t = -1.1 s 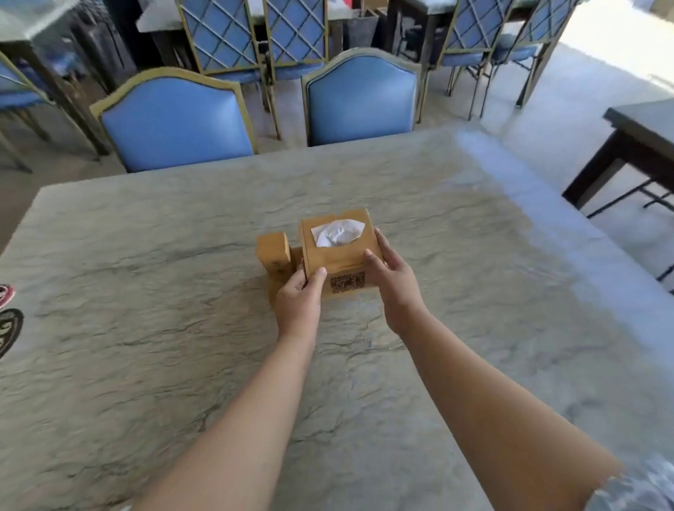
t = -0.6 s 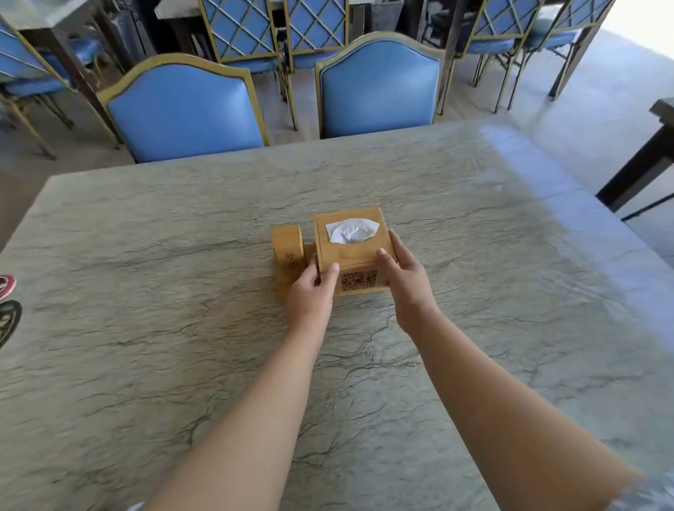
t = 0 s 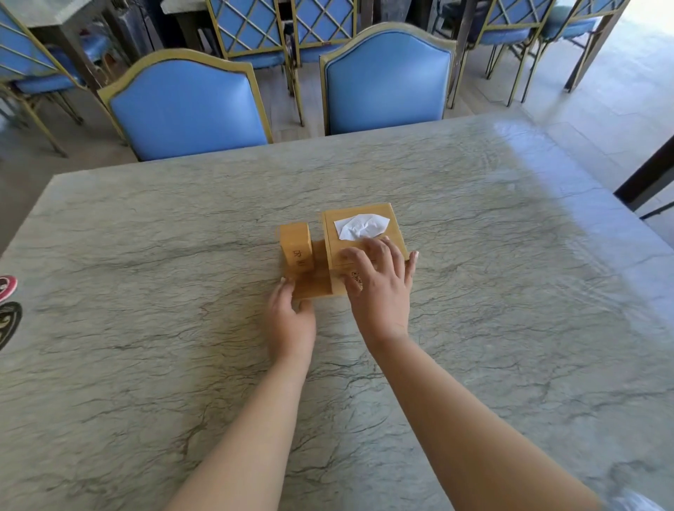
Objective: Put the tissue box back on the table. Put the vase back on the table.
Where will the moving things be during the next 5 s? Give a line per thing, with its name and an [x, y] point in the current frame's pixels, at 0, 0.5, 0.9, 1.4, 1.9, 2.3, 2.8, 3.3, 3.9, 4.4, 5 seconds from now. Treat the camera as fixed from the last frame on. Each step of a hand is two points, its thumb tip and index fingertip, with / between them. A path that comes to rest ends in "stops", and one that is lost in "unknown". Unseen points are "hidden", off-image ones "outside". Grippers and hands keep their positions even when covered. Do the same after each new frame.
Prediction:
wooden tissue box: [356, 249] [383, 242] [387, 249] stops
left hand: [299, 300]/[292, 278] [332, 297]/[326, 279] [302, 310]/[314, 300] outside outside outside outside outside outside outside outside
right hand: [346, 278]/[346, 258] [377, 269]/[379, 249] [357, 295]/[358, 264] [24, 473]/[17, 451] outside outside outside outside outside outside outside

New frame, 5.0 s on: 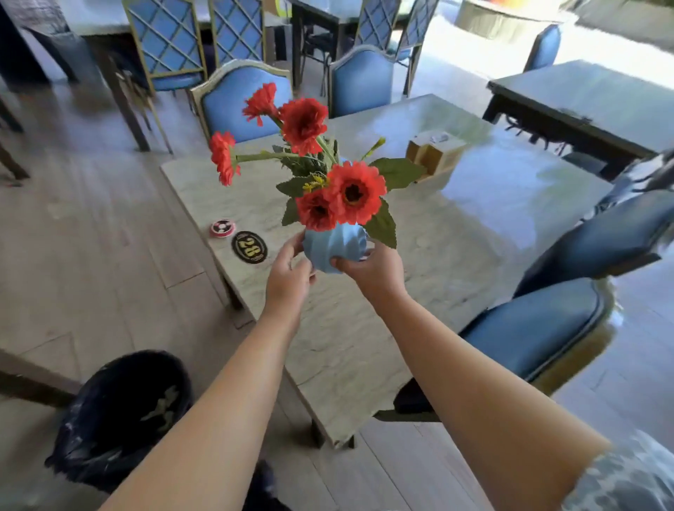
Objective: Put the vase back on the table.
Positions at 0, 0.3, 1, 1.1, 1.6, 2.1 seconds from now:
blue vase with red flowers: [335, 239] [372, 219] [390, 178] [388, 179] [390, 188] [387, 179]
left hand: [309, 262]/[314, 233] [347, 233]/[352, 209] [379, 183]/[375, 169] [376, 188]/[370, 170] [372, 211]/[363, 191] [378, 217]/[362, 201]
right hand: [331, 260]/[355, 235] [368, 234]/[385, 226] [386, 186]/[397, 182] [385, 186]/[398, 179] [384, 197]/[407, 184] [386, 190]/[403, 185]

